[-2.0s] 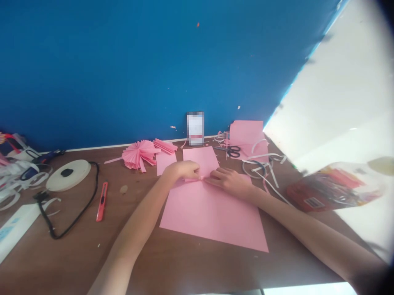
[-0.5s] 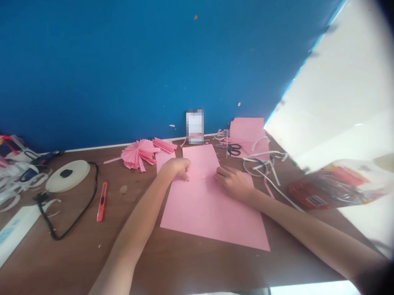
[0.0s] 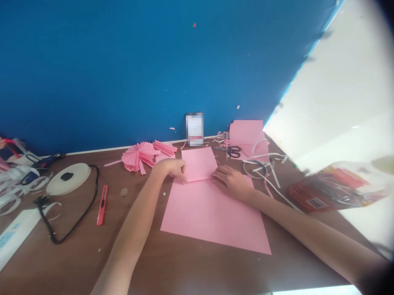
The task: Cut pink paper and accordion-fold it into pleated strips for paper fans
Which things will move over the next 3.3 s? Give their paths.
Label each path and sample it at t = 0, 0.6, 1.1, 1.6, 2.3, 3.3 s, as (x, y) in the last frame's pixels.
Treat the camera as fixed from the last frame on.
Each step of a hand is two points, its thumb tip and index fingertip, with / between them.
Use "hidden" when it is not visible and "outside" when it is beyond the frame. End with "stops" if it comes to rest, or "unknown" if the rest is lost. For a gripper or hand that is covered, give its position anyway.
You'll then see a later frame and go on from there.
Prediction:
left hand: (186, 184)/(182, 174) (190, 175)/(187, 173) (205, 177)/(205, 174) (189, 157)/(196, 159) (187, 159)/(197, 157) (187, 160)/(193, 161)
right hand: (215, 179)/(213, 178) (218, 176)/(217, 179) (222, 173)/(217, 174) (220, 173)/(214, 164) (220, 176)/(212, 165) (221, 177)/(212, 170)

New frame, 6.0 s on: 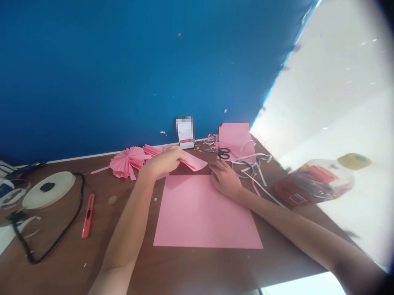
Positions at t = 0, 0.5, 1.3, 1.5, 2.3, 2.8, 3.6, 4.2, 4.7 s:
small pink paper with accordion pleats: (188, 157) (186, 147) (207, 146) (208, 140) (202, 149) (198, 163) (195, 165) stops
right hand: (214, 173)/(207, 167) (214, 173)/(209, 168) (212, 173)/(204, 167) (214, 171)/(205, 167) (219, 168)/(216, 157) (230, 164)/(223, 155) (212, 179)/(205, 178) (213, 180)/(207, 179) (215, 176)/(207, 176)

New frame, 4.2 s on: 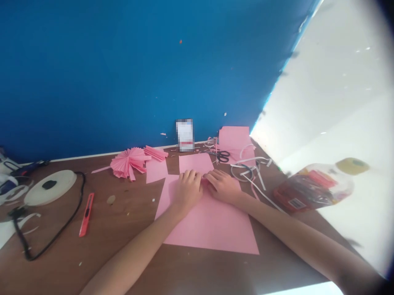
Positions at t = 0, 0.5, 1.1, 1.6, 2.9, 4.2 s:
left hand: (199, 184)/(201, 179) (189, 181)/(195, 179) (188, 180)/(194, 177) (192, 180)/(196, 178) (193, 180)/(196, 180) (193, 179)/(193, 182)
right hand: (211, 183)/(206, 181) (214, 179)/(206, 179) (214, 174)/(208, 173) (212, 179)/(202, 177) (210, 182)/(198, 180) (211, 183)/(200, 179)

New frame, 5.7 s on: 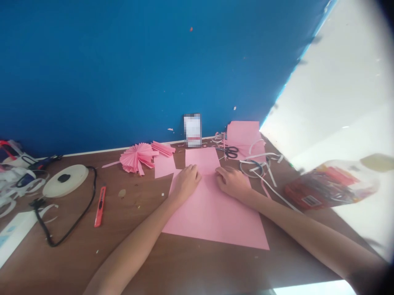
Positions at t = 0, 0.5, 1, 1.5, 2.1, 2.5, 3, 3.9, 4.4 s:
small pink paper with accordion pleats: (203, 161) (202, 161) (203, 161) (203, 161) (202, 161) (203, 161) (200, 162) (204, 164) (209, 168)
left hand: (197, 173)/(197, 175) (198, 173)/(197, 175) (198, 171)/(195, 175) (204, 173)/(194, 175) (198, 172)/(193, 176) (198, 172)/(197, 173) (205, 174)/(202, 177) (195, 172)/(208, 164) (205, 182)/(212, 178)
right hand: (222, 176)/(218, 174) (216, 182)/(204, 173) (216, 178)/(208, 169) (217, 178)/(210, 173) (214, 175)/(210, 175) (216, 174)/(213, 175) (218, 176)/(212, 175) (220, 172)/(218, 159) (232, 166)/(225, 161)

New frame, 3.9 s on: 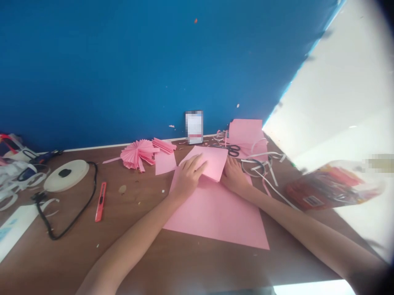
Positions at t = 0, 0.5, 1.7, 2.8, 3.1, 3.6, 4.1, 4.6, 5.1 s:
left hand: (195, 170)/(208, 162) (206, 180)/(212, 176) (204, 174)/(201, 173) (202, 173)/(200, 174) (201, 172)/(199, 174) (202, 174)/(205, 171) (203, 174)/(207, 168) (197, 171)/(206, 164) (198, 171)/(207, 166)
right hand: (221, 170)/(219, 157) (233, 164)/(226, 160) (219, 174)/(214, 175) (224, 175)/(212, 173) (224, 174)/(213, 172) (223, 174)/(210, 171) (218, 174)/(209, 170) (221, 173)/(209, 167) (219, 172)/(213, 171)

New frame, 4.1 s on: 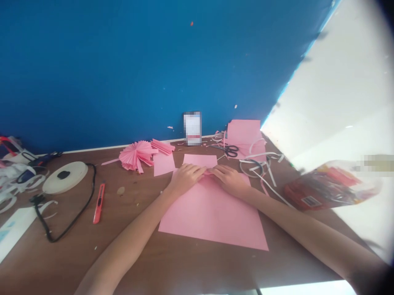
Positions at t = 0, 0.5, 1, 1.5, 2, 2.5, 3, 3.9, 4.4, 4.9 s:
left hand: (202, 175)/(206, 168) (196, 171)/(205, 165) (196, 172)/(206, 166) (199, 174)/(205, 171) (201, 176)/(203, 176) (202, 177)/(203, 178) (200, 176)/(204, 175) (200, 175)/(204, 174) stops
right hand: (217, 175)/(207, 171) (219, 174)/(208, 167) (218, 173)/(211, 172) (216, 174)/(211, 174) (217, 177)/(212, 177) (213, 176)/(213, 177) (214, 177)/(209, 175) (220, 175)/(210, 173) (220, 173)/(213, 173) (219, 171)/(215, 172)

